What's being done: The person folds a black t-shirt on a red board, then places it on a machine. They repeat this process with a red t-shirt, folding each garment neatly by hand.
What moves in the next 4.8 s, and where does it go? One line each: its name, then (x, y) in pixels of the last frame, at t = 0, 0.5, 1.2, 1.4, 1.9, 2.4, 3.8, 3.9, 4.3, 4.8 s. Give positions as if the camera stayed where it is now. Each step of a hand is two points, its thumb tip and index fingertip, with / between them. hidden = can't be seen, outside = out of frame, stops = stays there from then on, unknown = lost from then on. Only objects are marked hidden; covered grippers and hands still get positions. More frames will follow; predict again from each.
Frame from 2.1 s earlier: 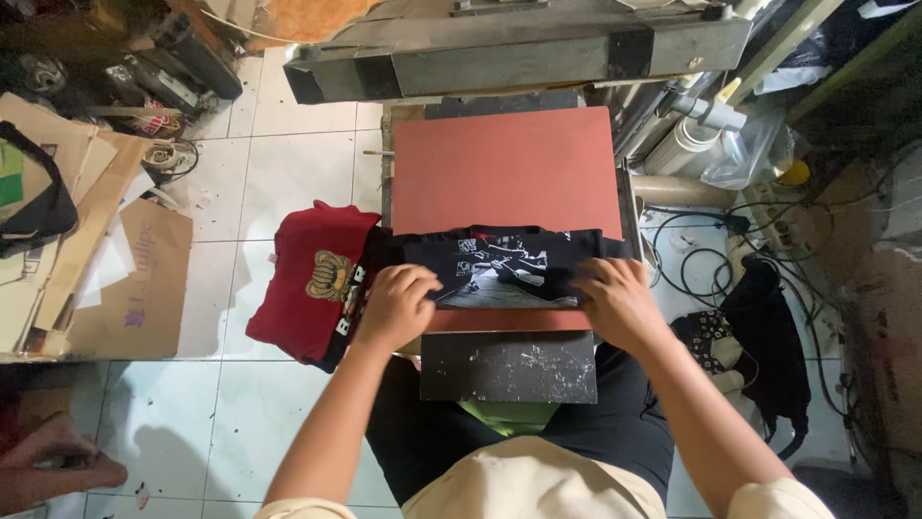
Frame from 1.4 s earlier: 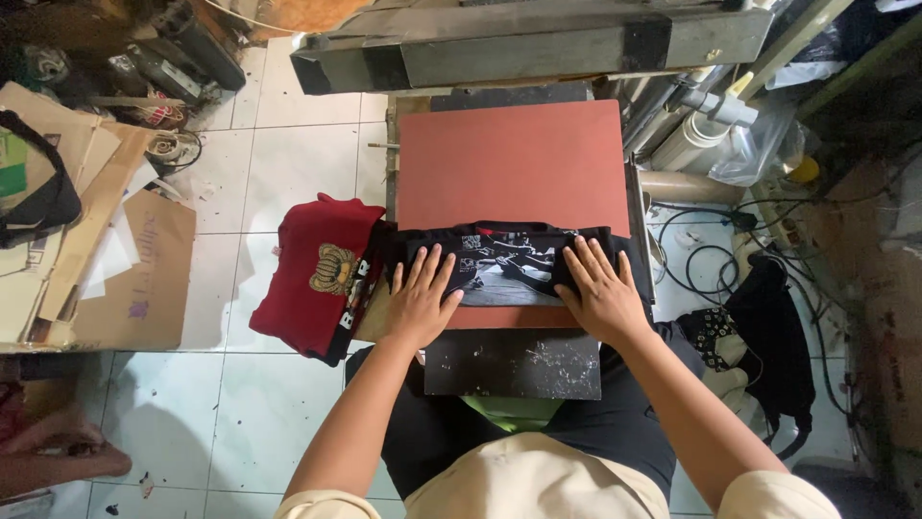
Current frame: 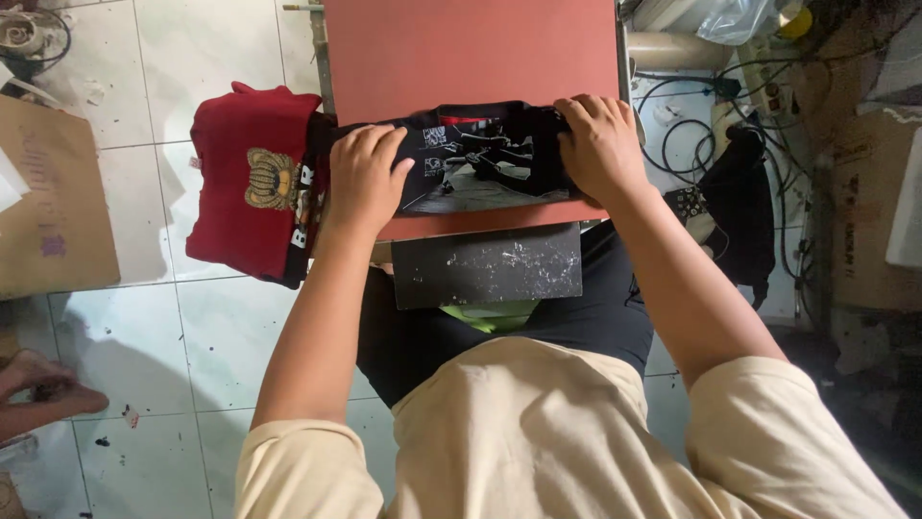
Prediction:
black printed t-shirt: (475, 161) (479, 152) (479, 167) (479, 156) (481, 150) (480, 157) (481, 156) (481, 156) (475, 158) (386, 183)
left hand: (408, 161)/(402, 130) (389, 201)/(399, 187) (387, 228)/(400, 216) (380, 182)/(392, 171) (377, 121)/(366, 96) (368, 153)/(358, 154) (407, 209)/(402, 175) (400, 206)/(394, 174) (387, 201)/(390, 181) (267, 229)/(265, 215)
right hand: (562, 135)/(557, 105) (580, 197)/(576, 182) (600, 210)/(588, 204) (593, 165)/(584, 150) (588, 117)/(590, 100) (596, 156)/(613, 158) (571, 176)/(576, 162) (572, 190)/(576, 164) (574, 193)/(575, 169) (509, 108)/(501, 95)

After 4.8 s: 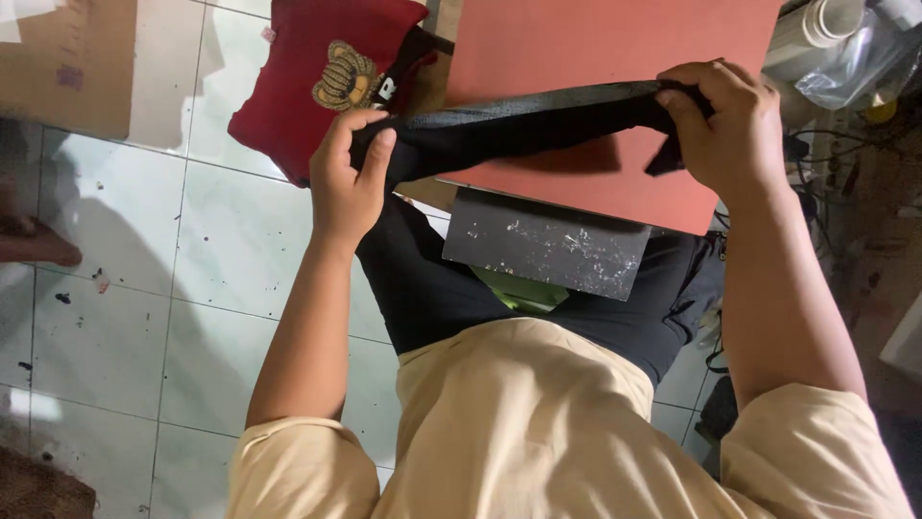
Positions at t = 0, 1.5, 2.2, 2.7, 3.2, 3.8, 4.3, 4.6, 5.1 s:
black printed t-shirt: (519, 127) (585, 149) (591, 114) (588, 129) (582, 134) (593, 141) (606, 164) (632, 164) (632, 71)
left hand: (385, 132)/(382, 116) (517, 98)/(515, 79) (519, 118)/(514, 108) (499, 217)/(495, 208) (482, 151)/(459, 128) (474, 139)/(465, 148) (499, 167)/(504, 160) (530, 129)/(530, 60) (503, 62)/(491, 60)
right hand: (668, 92)/(667, 75) (702, 144)/(708, 137) (693, 139)/(687, 132) (671, 239)/(658, 230) (673, 187)/(704, 170) (714, 186)/(719, 186) (704, 220)/(714, 223) (771, 179)/(759, 141) (743, 130)/(738, 125)

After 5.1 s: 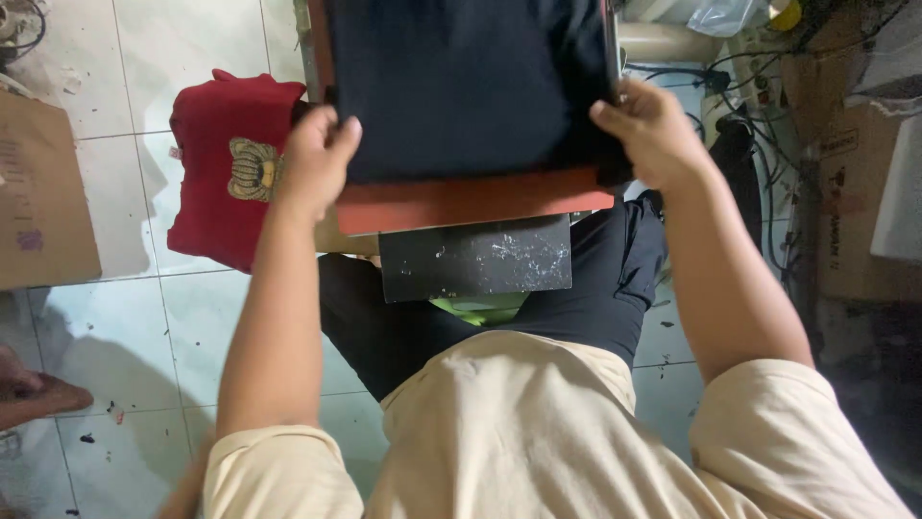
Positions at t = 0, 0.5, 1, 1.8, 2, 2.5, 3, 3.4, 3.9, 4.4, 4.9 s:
black printed t-shirt: (473, 89) (474, 109) (479, 111) (479, 124) (491, 176) (454, 83) (453, 89) (459, 106) (477, 130) (481, 131) (484, 137)
left hand: (355, 121)/(351, 121) (372, 154)/(366, 155) (349, 165)/(346, 168) (349, 177)/(347, 181) (291, 185)/(284, 170) (337, 93)/(311, 83) (383, 174)/(350, 153) (359, 174)/(344, 163) (389, 184)/(360, 178) (384, 152)/(376, 157) (391, 191)/(364, 187)
right hand: (593, 107)/(590, 103) (573, 151)/(582, 142) (617, 152)/(615, 146) (620, 163)/(623, 155) (702, 173)/(691, 125) (592, 99)/(589, 79) (551, 127)/(563, 119) (576, 168)/(567, 155) (558, 173)/(575, 170) (568, 139)/(577, 136) (574, 165)/(576, 163)

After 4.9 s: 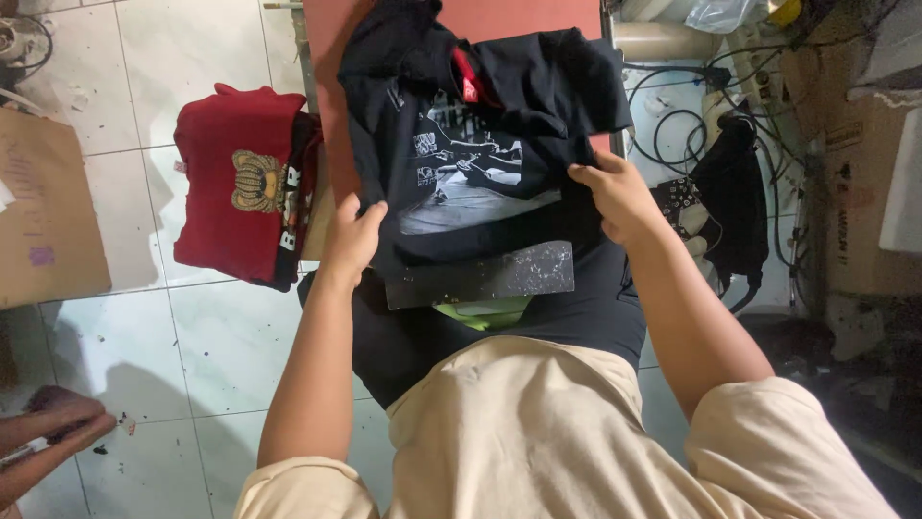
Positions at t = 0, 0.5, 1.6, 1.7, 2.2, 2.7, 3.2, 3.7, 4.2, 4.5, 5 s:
black printed t-shirt: (478, 144) (475, 138) (470, 153) (474, 152) (493, 208) (457, 41) (467, 103) (487, 116) (484, 49) (461, 74) (464, 88)
left hand: (388, 200)/(362, 196) (384, 138)/(374, 133) (331, 144)/(334, 122) (352, 151)/(351, 124) (344, 201)/(330, 139) (359, 79)/(354, 93) (386, 146)/(383, 149) (302, 127)/(307, 98) (269, 13)/outside (374, 120)/(350, 115) (369, 162)/(354, 163)
right hand: (568, 170)/(571, 167) (566, 127)/(572, 123) (627, 122)/(618, 117) (593, 141)/(585, 138) (643, 177)/(634, 110) (584, 51)/(571, 46) (574, 99)/(570, 108) (654, 83)/(666, 23) (658, 7)/outside (553, 95)/(558, 76) (568, 142)/(572, 140)

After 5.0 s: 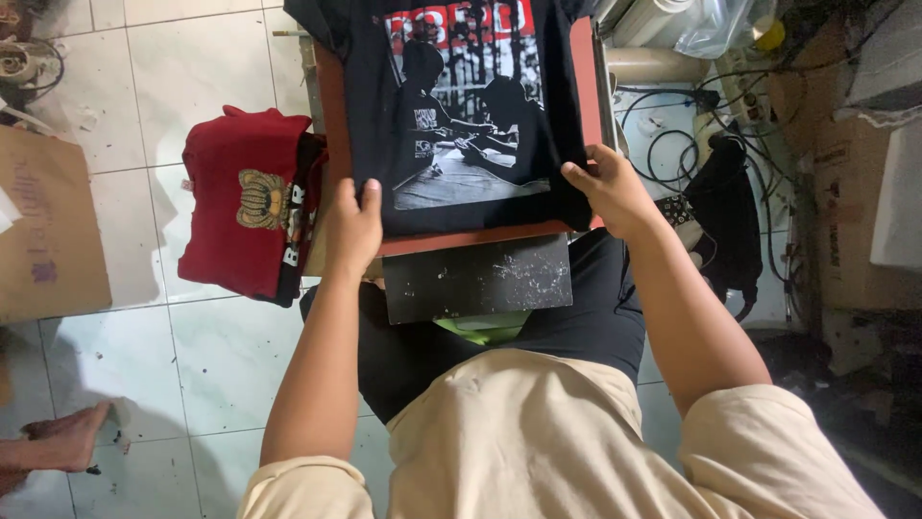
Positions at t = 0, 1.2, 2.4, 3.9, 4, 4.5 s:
black printed t-shirt: (464, 112) (465, 119) (463, 99) (456, 30) stops
red heat press board: (473, 238) (473, 238) (578, 78) (578, 23) (577, 19) (597, 29)
left hand: (373, 182)/(358, 183) (387, 252)/(344, 220) (385, 258)/(340, 234) (374, 176)/(321, 138) (384, 183)/(311, 118) (406, 186)/(385, 153)
right hand: (564, 162)/(568, 160) (576, 242)/(601, 187) (579, 237)/(611, 195) (564, 161)/(602, 87) (553, 161)/(595, 81) (535, 154)/(553, 117)

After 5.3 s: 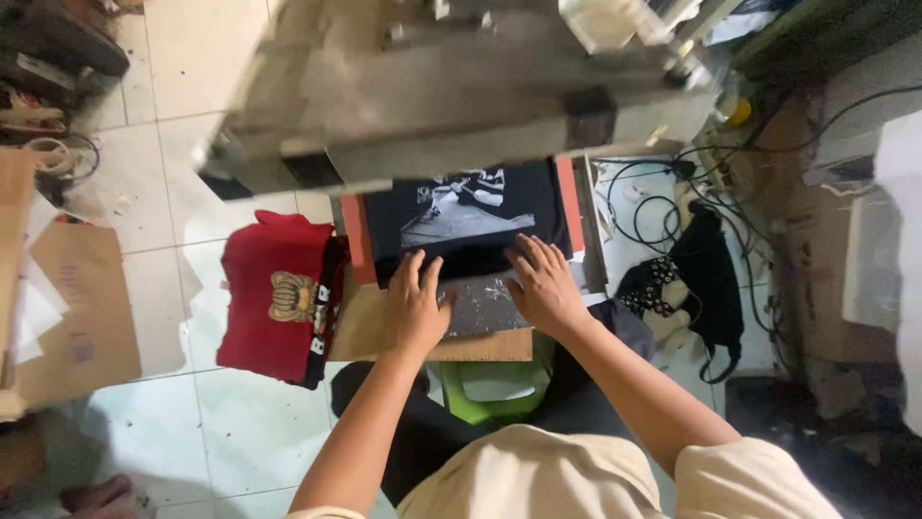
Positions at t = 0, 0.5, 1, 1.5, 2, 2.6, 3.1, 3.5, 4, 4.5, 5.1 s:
heat press lid with blue cloth-wrapped handle: (461, 94) (461, 94) outside outside (462, 102) (462, 161) stops
left hand: (453, 294)/(439, 261) outside unknown

